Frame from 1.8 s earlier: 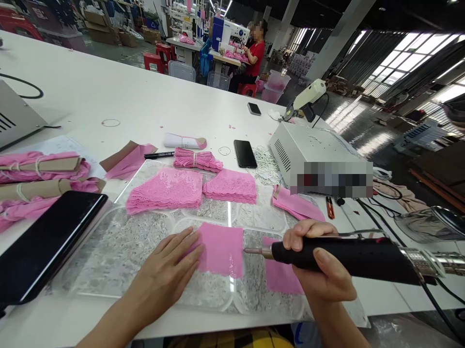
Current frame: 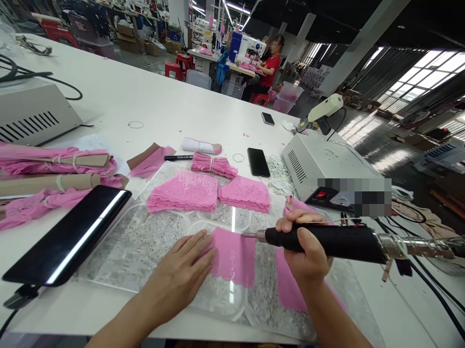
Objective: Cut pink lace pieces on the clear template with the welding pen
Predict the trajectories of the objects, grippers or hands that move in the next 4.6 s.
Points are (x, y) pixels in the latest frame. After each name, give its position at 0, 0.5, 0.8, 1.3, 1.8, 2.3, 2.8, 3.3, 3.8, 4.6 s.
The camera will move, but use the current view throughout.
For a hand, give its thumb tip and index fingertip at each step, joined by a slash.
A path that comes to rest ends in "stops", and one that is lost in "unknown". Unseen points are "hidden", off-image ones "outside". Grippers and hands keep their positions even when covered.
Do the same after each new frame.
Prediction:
black-handled welding pen: (338, 242) (319, 232) (315, 233) (299, 231) (289, 230) (280, 237) (282, 239) (271, 245) (270, 245) (433, 265)
left hand: (208, 259)/(220, 253) (185, 274)/(203, 264) (180, 276)/(200, 267) (180, 277)/(201, 266) (181, 278)/(199, 268) (175, 286)/(194, 275) (173, 289)/(193, 276) (174, 287)/(191, 277) (174, 287)/(193, 276) (184, 284)/(203, 271)
right hand: (300, 228)/(300, 225) (281, 221)/(282, 216) (281, 221)/(281, 219) (267, 220)/(267, 217) (255, 220)/(257, 219) (248, 228)/(249, 222) (250, 230)/(250, 223) (236, 238)/(236, 231) (235, 240)/(234, 234) (387, 244)/(383, 235)

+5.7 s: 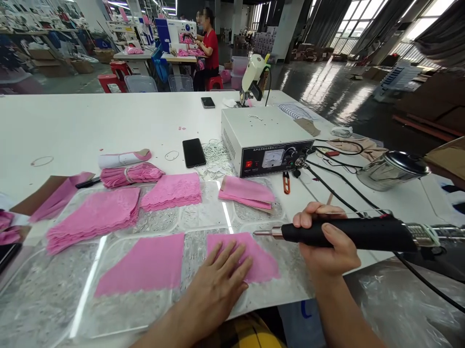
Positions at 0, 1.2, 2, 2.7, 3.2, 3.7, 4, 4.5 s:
black-handled welding pen: (355, 234) (359, 234) (415, 277) (407, 277) (385, 269) (378, 266) (374, 263) (359, 253)
right hand: (324, 227)/(321, 216) (322, 226)/(319, 217) (381, 268)/(371, 253) (370, 266)/(361, 253) (351, 259)/(345, 244) (342, 256)/(339, 245) (340, 253)/(337, 241) (324, 243)/(322, 233)

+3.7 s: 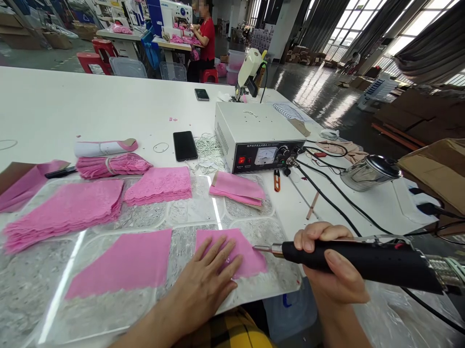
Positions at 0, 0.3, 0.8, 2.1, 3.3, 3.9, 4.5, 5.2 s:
black-handled welding pen: (360, 261) (356, 258) (342, 249) (295, 242) (279, 244) (264, 241) (234, 245) (239, 253)
left hand: (232, 280)/(243, 258) (233, 280)/(242, 258) (238, 282)/(243, 258) (193, 284)/(205, 263) (195, 288)/(204, 268) (196, 291)/(204, 270) (189, 317)/(197, 290) (188, 325)/(199, 299)
right hand: (328, 252)/(326, 242) (326, 249)/(324, 237) (312, 239)/(310, 230) (276, 230)/(275, 221) (265, 230)/(265, 221) (254, 230)/(254, 222) (231, 227)/(231, 220) (240, 236)/(236, 226)

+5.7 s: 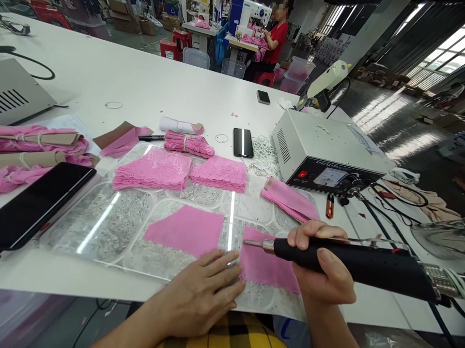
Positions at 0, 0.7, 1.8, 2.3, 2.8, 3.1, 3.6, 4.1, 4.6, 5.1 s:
pink lace piece: (269, 264) (269, 264) (269, 264) (268, 246) (201, 234) (193, 234) (186, 238) (186, 233) (157, 141) hidden
left hand: (236, 301)/(246, 285) (235, 304)/(246, 288) (280, 309)/(268, 304) (287, 278)/(290, 273) (170, 227)/(172, 230) (160, 232)/(162, 232) (151, 239)/(156, 226) (148, 241)/(156, 241) (120, 145)/(130, 152) (186, 180)/(191, 174)
right hand: (321, 251)/(322, 239) (326, 265)/(321, 250) unknown

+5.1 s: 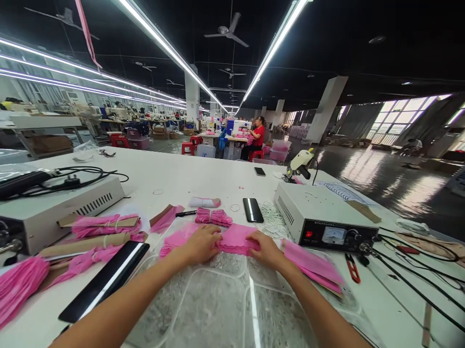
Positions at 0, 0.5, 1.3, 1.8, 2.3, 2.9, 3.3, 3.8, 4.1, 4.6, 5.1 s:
pink lace piece: (236, 237) (236, 234) (224, 303) stops
pink lace piece: hidden hidden (235, 238) (235, 238) (232, 239) (232, 241) (235, 241) (253, 237) (272, 248) (291, 304) (292, 305)
right hand: (252, 247)/(245, 240) (250, 241)/(247, 241) (246, 247)/(240, 243) (249, 246)/(243, 245) (237, 242)/(234, 235) (227, 236)/(228, 234) (233, 228)/(236, 231) (254, 220)/(256, 224) (289, 241)/(289, 248) (331, 324)/(338, 334) (341, 287)/(338, 292)

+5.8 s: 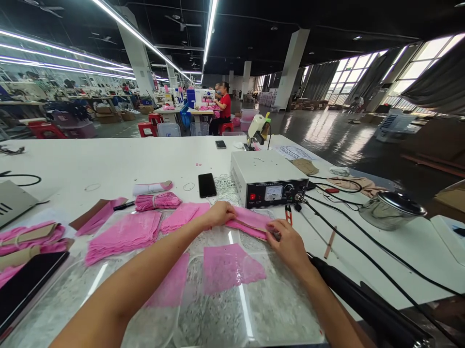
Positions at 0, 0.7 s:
pink fabric strip: (251, 218) (235, 232)
left hand: (239, 214)/(238, 210) (212, 233)/(212, 238)
right hand: (269, 231)/(265, 226) (252, 239)/(251, 226)

